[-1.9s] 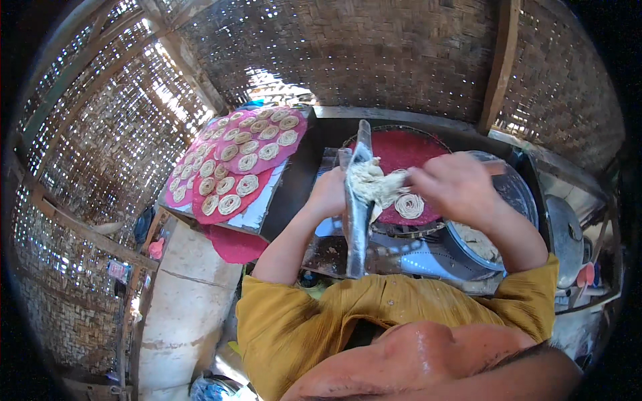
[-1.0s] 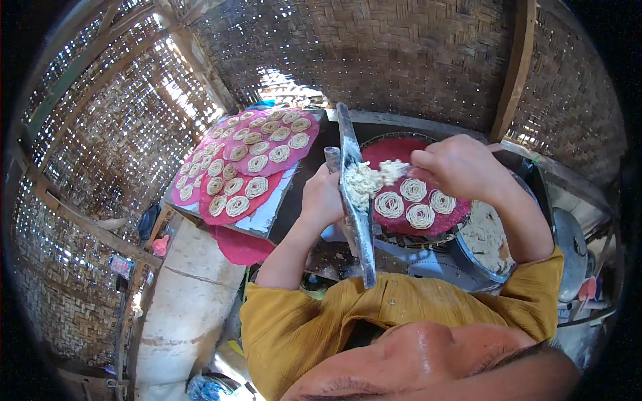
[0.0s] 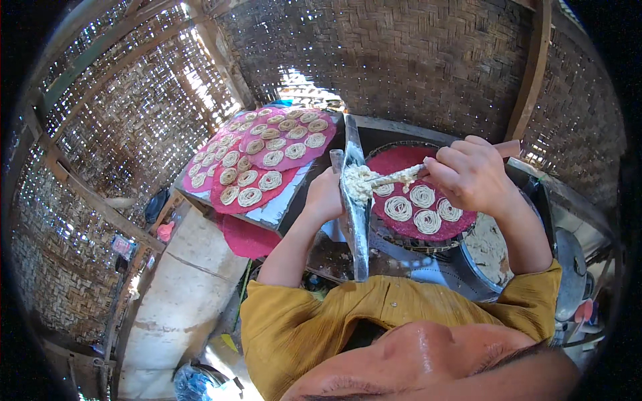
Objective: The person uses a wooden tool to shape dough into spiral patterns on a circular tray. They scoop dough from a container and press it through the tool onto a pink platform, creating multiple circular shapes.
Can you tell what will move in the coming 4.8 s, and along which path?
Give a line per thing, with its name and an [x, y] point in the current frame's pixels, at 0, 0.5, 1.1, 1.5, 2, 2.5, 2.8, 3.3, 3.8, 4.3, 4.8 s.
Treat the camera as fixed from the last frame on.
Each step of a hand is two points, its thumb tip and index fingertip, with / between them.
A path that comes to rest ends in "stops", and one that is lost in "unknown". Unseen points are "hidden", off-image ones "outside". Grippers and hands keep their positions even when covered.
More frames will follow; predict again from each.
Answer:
wooden dough press mold with metal tube: [356, 192] [341, 191] [332, 183] [326, 180] [324, 175] [372, 169] [384, 227] [385, 216] [370, 212] [297, 224] [317, 219]
wooden dough press plunger: [338, 170] [359, 220] [373, 214] [377, 235] [381, 222] [451, 234] [473, 231] [425, 185] [387, 192] [271, 222] [290, 217]
dough knife with wooden handle: [426, 168] [426, 171] [409, 183] [378, 221] [397, 230] hidden hidden hidden hidden [484, 238] [484, 238]
round woven tray with pink mat: [416, 195] [416, 195] [416, 195] [416, 195] [416, 195] [416, 195] [416, 195] [416, 195] [416, 195] [416, 204] [414, 209]
left hand: [359, 191]/[354, 180] [345, 179]/[346, 170] [332, 169]/[340, 162] [321, 168]/[337, 165] [343, 178]/[345, 169] [398, 199]/[396, 170] [406, 239]/[409, 196] [404, 240]/[400, 214] [394, 237]/[387, 205] [298, 193]/[315, 200] [325, 182]/[332, 201]
right hand: [437, 179]/[441, 172] [449, 182]/[450, 171] [423, 203]/[424, 199] [402, 222]/[405, 213] [431, 238]/[434, 228] [491, 227]/[431, 230] [503, 250]/[451, 237] [437, 264]/[452, 203] [415, 263]/[420, 193] [482, 196]/[479, 205] [476, 214]/[473, 219]

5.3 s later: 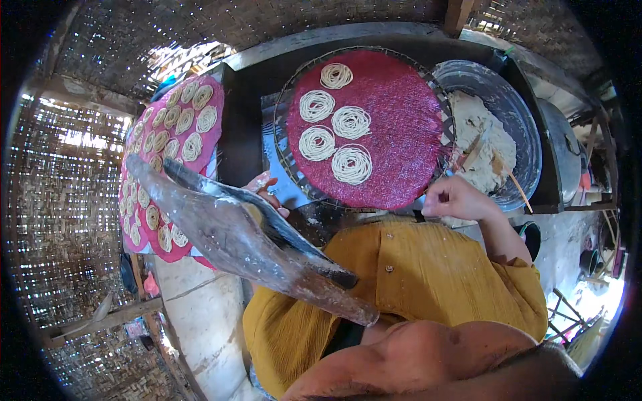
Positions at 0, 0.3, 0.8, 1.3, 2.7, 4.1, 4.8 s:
wooden dough press mold with metal tube: [266, 214] [268, 212] [264, 218] [265, 218] [413, 144] [418, 139] [437, 111]
wooden dough press plunger: [236, 239] [239, 237] [237, 242] [240, 242] [442, 118] [452, 136] [472, 117]
left hand: [257, 179]/[271, 184] [264, 182]/[275, 183] [268, 194]/[275, 189] [275, 199]/[278, 189] [318, 40]/[353, 31] [398, 86]/[420, 96] [410, 163]/[410, 139]
right hand: [422, 208]/[429, 209] [386, 160]/[387, 153] [376, 153]/[378, 147] [380, 157]/[383, 155] [494, 180]/[456, 167] [501, 234]/[487, 199] [500, 205]/[484, 177]

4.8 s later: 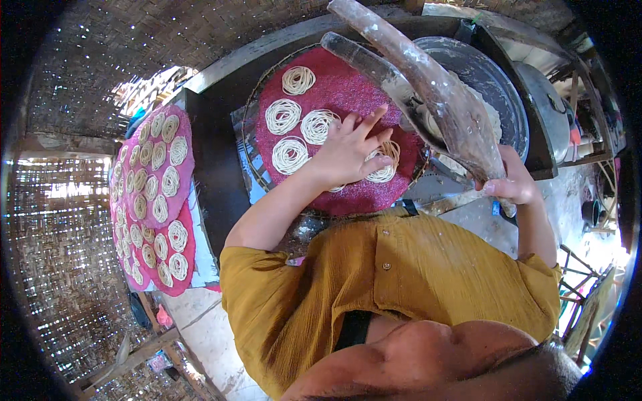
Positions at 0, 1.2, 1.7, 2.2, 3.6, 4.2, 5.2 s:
wooden dough press mold with metal tube: [406, 100] [353, 105] [337, 111] [376, 108] [299, 139] [222, 197] [380, 87]
wooden dough press plunger: [446, 100] [364, 79] [361, 89] [402, 92] [309, 120] [187, 211] [394, 61]
left hand: [388, 159]/[384, 133] [205, 51]/[240, 9] [186, 69]/[219, 21] [339, 50]/[368, 52] [320, 101]/[311, 76] [249, 179]/[228, 137] [251, 19]/outside
right hand: [490, 192]/[469, 160] [440, 128]/[443, 135] [433, 143]/[433, 133] [464, 157]/[454, 143] [409, 96]/[404, 84] [417, 159]/[412, 166] [441, 84]/[428, 111]

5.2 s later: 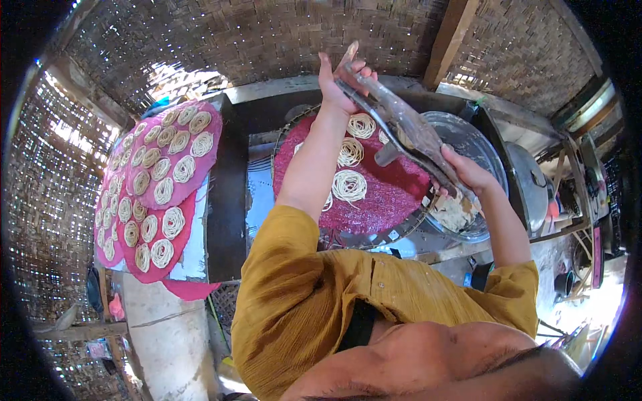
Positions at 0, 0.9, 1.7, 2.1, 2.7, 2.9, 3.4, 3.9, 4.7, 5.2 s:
wooden dough press mold with metal tube: [396, 140] [374, 128] [382, 138] [393, 129] [408, 133] [427, 145] [459, 181] [424, 179] [224, 259] [194, 283]
wooden dough press plunger: [411, 122] [394, 118] [410, 140] [417, 127] [433, 138] [448, 145] [529, 198] [502, 159] [268, 170] [238, 203]
dough knife with wooden handle: [447, 194] [447, 194] [447, 194] [447, 194] [447, 194] [447, 194] [447, 194] [447, 194] [442, 198] [479, 181]
left hand: [315, 56]/[355, 46] [283, 58]/[323, 38] [389, 128]/[394, 136] [385, 138]/[386, 144] [403, 159]/[402, 135] [421, 161]/[415, 153] [445, 203]/[445, 185] [445, 155]/[443, 121] [205, 238]/[203, 201] [182, 266]/[178, 233]
right hand: [443, 146]/[428, 167] [438, 154]/[439, 162] [444, 175]/[444, 187] [443, 169]/[444, 180] [455, 176]/[435, 195] [463, 169]/[457, 175] [527, 188]/[541, 144] [520, 171]/[523, 160] [435, 194]/[442, 196] [487, 187]/[486, 188]

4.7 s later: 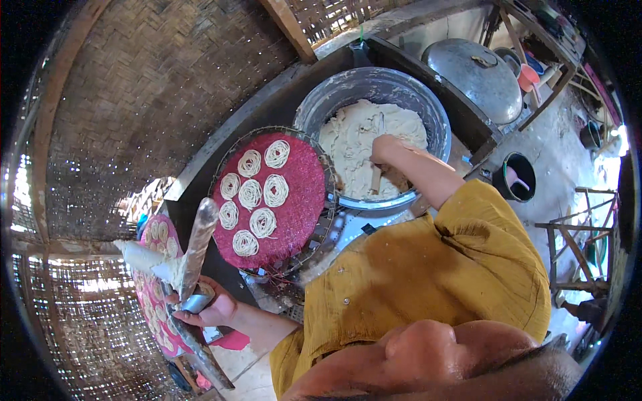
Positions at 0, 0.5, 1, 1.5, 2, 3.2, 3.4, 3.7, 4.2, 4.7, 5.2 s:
wooden dough press mold with metal tube: [193, 326] [193, 343] [193, 353] [179, 326] [264, 242] [267, 229] [239, 237] [220, 240] [256, 222] [221, 227] [249, 183]
wooden dough press plunger: [189, 263] [194, 286] [199, 305] [241, 275] [225, 218] [272, 259] [272, 248] [267, 249] [218, 211] [281, 234] [314, 202]
dough knife with wooden handle: [378, 160] [403, 120] [405, 134] [392, 147] [310, 183] [280, 200] [257, 210] [264, 178] [261, 184] [203, 165] [263, 153]
left hand: [176, 320]/[165, 303] [183, 337]/[171, 321] [185, 351]/[172, 329] [199, 310]/[172, 293] [275, 241]/[249, 213] [262, 225]/[249, 213] [244, 229]/[236, 217] [236, 226]/[225, 209] [260, 219]/[242, 205] [225, 207]/[221, 190] [242, 180]/[230, 152]
right hand: [371, 159]/[382, 155] [417, 119]/[419, 118] [409, 133]/[403, 131] [404, 138]/[402, 134] [338, 168]/[328, 165] [273, 225]/[258, 230] [287, 194]/[269, 194] [292, 157]/[284, 142] [266, 206]/[270, 184] [270, 149]/[257, 140] [309, 146]/[304, 136]

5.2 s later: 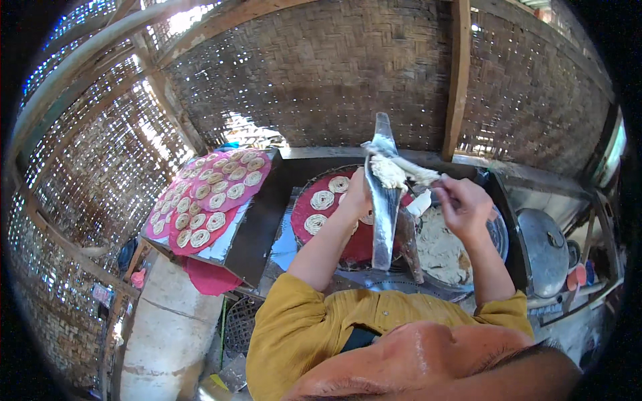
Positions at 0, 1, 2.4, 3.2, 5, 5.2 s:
wooden dough press mold with metal tube: [384, 185] [327, 166] [377, 203] [408, 200] [402, 203] [404, 195]
wooden dough press plunger: [409, 231] [410, 204] [401, 180] [429, 175] [427, 205] [429, 198]
left hand: [386, 179]/[388, 160] [349, 174]/[351, 148] [397, 225]/[391, 206] [373, 129]/[386, 119] [410, 203]/[417, 210] [409, 210]/[417, 215]
right hand: [443, 192]/[447, 184] [472, 239]/[440, 223] [422, 240]/[416, 207] [473, 206]/[443, 218] [464, 243]/[450, 235] [461, 240]/[450, 229]

